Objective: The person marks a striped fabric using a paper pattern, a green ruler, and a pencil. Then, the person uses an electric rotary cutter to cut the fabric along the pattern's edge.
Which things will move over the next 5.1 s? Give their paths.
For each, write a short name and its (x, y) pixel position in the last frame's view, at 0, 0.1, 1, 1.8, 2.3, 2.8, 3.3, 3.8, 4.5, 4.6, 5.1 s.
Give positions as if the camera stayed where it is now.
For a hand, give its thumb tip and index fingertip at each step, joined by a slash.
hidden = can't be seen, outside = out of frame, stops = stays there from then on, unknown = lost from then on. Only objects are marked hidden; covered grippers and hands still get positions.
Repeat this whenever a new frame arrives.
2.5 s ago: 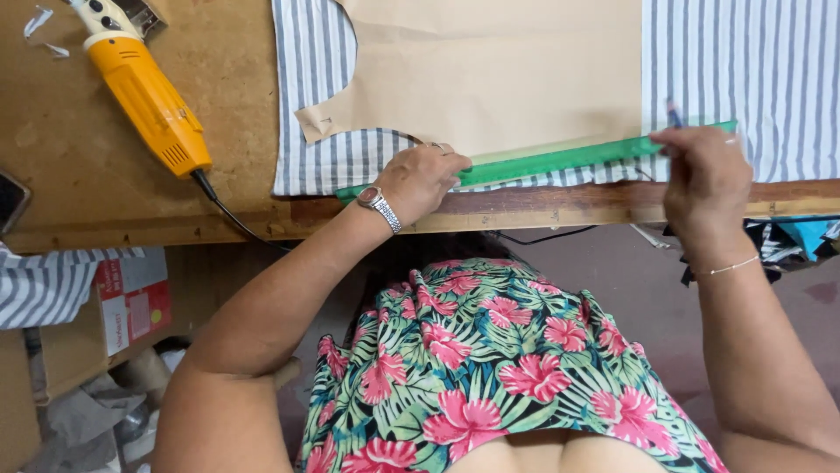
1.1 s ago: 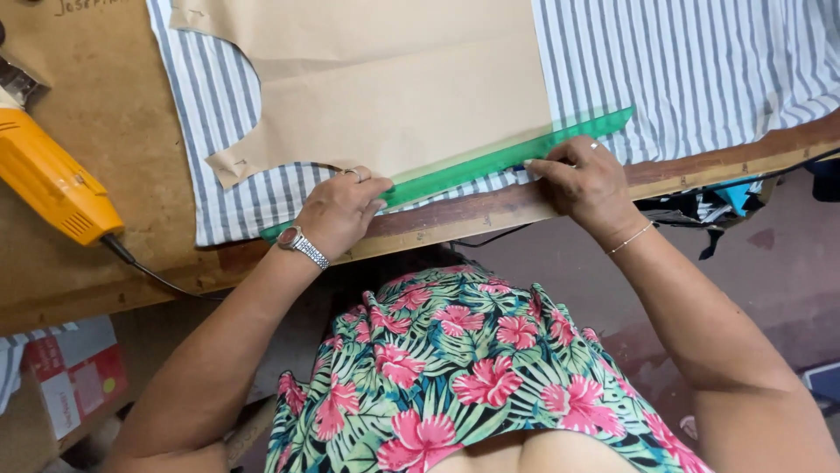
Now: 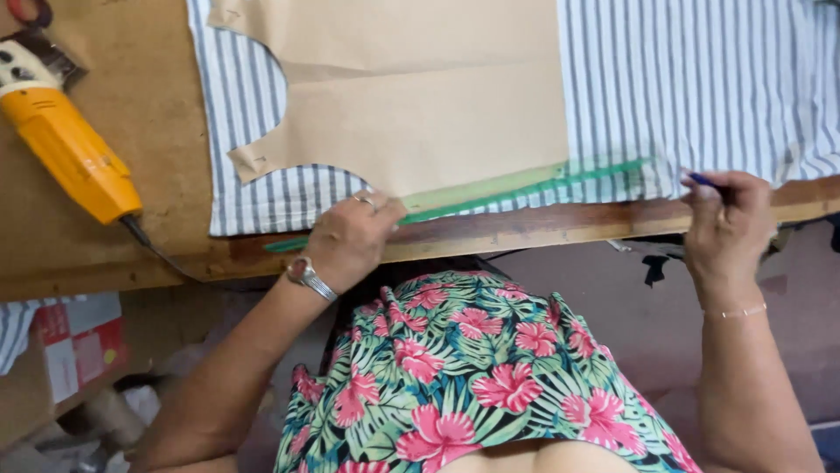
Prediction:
green plastic ruler: (459, 208) (472, 245) (560, 118) outside (629, 36) outside outside outside outside outside outside
short blue pencil: (705, 181) (691, 191) (667, 152) (710, 103) (668, 124) (632, 79) (543, 47) outside outside outside outside
left hand: (390, 218)/(404, 210) (405, 237)/(409, 243) (400, 246)/(384, 218) unknown
right hand: (711, 182)/(716, 180) (701, 207)/(691, 199) (651, 185)/(660, 174) (680, 92)/(690, 80) (640, 115)/(652, 103) (599, 89)/(622, 59) (525, 86)/(522, 74) (584, 9)/outside outside outside outside

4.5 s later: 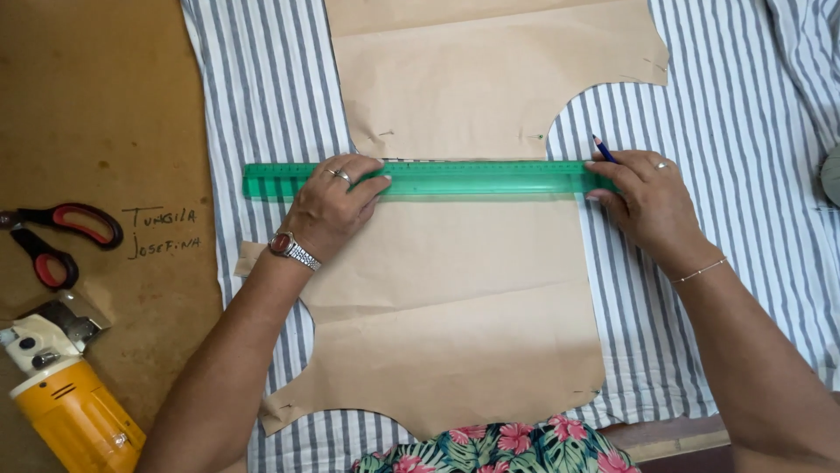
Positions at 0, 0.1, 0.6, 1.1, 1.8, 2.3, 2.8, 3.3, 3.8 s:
green plastic ruler: (446, 179) (444, 173) (448, 190) (443, 172) (429, 185) (316, 105) (304, 84) (314, 80) (314, 80)
short blue pencil: (605, 152) (602, 147) (608, 156) (597, 151) (586, 167) (418, 189) (349, 179) (348, 204) (352, 204)
left hand: (373, 183)/(385, 181) (373, 176)/(385, 177) (382, 186)/(388, 190) (374, 172)/(383, 174) (355, 172)/(361, 181) (289, 120)/(282, 86) (349, 171)/(325, 111) (355, 175)/(336, 103) (355, 175)/(333, 103)
right hand: (589, 193)/(590, 166) (588, 187)/(587, 162) (605, 175)/(591, 167) (588, 160)/(581, 164) (584, 196)/(580, 181) (396, 264)/(402, 194) (322, 241)/(336, 178) (341, 257)/(330, 206) (340, 258)/(334, 205)

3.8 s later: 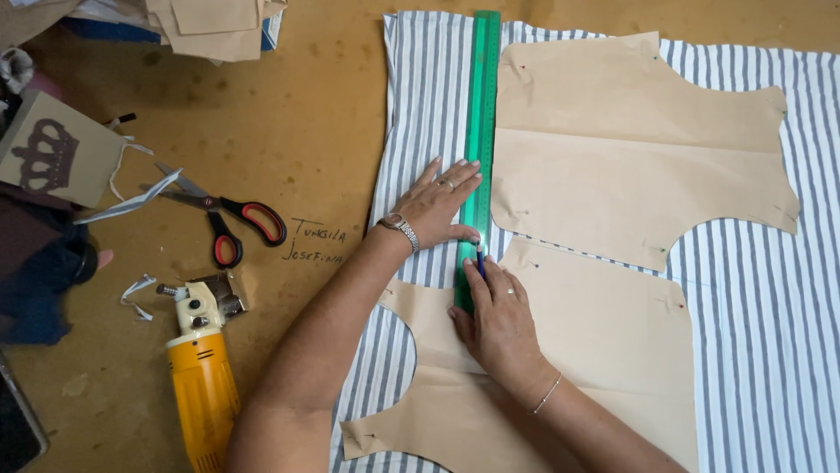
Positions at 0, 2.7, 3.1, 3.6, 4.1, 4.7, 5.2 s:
green plastic ruler: (480, 158) (472, 150) (470, 151) (456, 148) (498, 400) (479, 331) (562, 287)
short blue pencil: (482, 264) hidden (586, 343) outside (742, 463) (672, 402) (736, 305)
left hand: (485, 240)/(481, 177) (482, 263)/(489, 233) (479, 251)/(478, 233) (442, 209)/(437, 189) (600, 447)/(595, 434) outside (561, 301)/(583, 289)

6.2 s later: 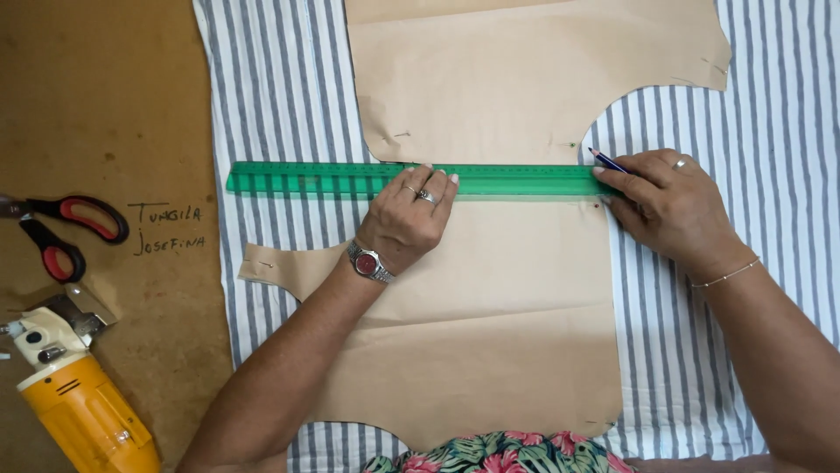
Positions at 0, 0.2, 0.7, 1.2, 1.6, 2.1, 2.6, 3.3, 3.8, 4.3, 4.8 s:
green plastic ruler: (440, 180) (438, 181) (438, 182) (436, 182) (433, 181) (433, 181) (434, 182) (455, 188) (433, 99) (428, 82) outside
short blue pencil: (610, 163) (608, 164) (609, 164) (636, 139) (582, 159) (493, 158) (551, 158) (678, 165) (659, 95) (635, 80) outside
left hand: (442, 174)/(452, 177) (439, 183)/(452, 181) (438, 187)/(451, 182) (441, 183)/(454, 183) (443, 189)/(453, 183) (448, 198)/(452, 186) (449, 198)/(453, 185) (447, 181)/(455, 183) (430, 79)/(448, 103) (430, 56)/(442, 85) outside
right hand: (608, 190)/(599, 171) (599, 197)/(596, 173) (597, 195)/(596, 172) (653, 147)/(647, 129) (600, 153)/(585, 148) (512, 157)/(498, 151) (577, 154)/(558, 152) (684, 189)/(663, 182) (652, 141)/(645, 120) (631, 119)/(622, 100) outside

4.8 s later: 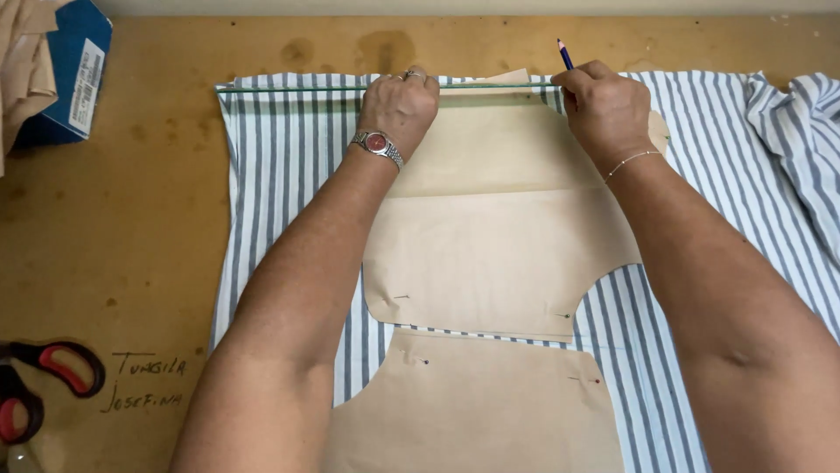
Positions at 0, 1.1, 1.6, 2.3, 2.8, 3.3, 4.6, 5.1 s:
green plastic ruler: (413, 88) (404, 108) (404, 107) (402, 108) (403, 107) (399, 108) (401, 110) (399, 124)
short blue pencil: (566, 56) (545, 72) (526, 74) (500, 80) (563, 48) (496, 69) (595, 57) (686, 408)
left hand: (402, 99)/(419, 99) (480, 136)/(477, 105) (479, 135)/(476, 105) (478, 135)/(476, 105) (477, 136)/(476, 105) (479, 136)/(477, 106) (471, 136)/(476, 110) (456, 134)/(464, 110)
right hand: (579, 88)/(559, 82) (548, 106)/(535, 92) (540, 82)/(528, 67) (524, 82)/(498, 71) (574, 58)/(560, 50) (498, 55)/(493, 69) (607, 46)/(601, 53) (710, 415)/(686, 400)

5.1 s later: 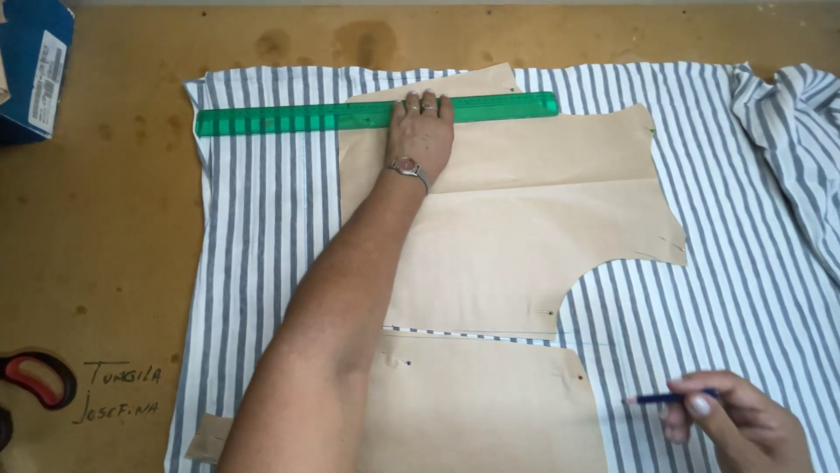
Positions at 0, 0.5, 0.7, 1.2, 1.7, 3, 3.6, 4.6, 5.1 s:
green plastic ruler: (378, 114) (356, 263) outside hidden outside outside outside hidden hidden
short blue pencil: (667, 397) outside outside outside outside (131, 416) stops
left hand: (436, 124)/(444, 99) (448, 314)/(497, 313) outside outside outside outside outside unknown

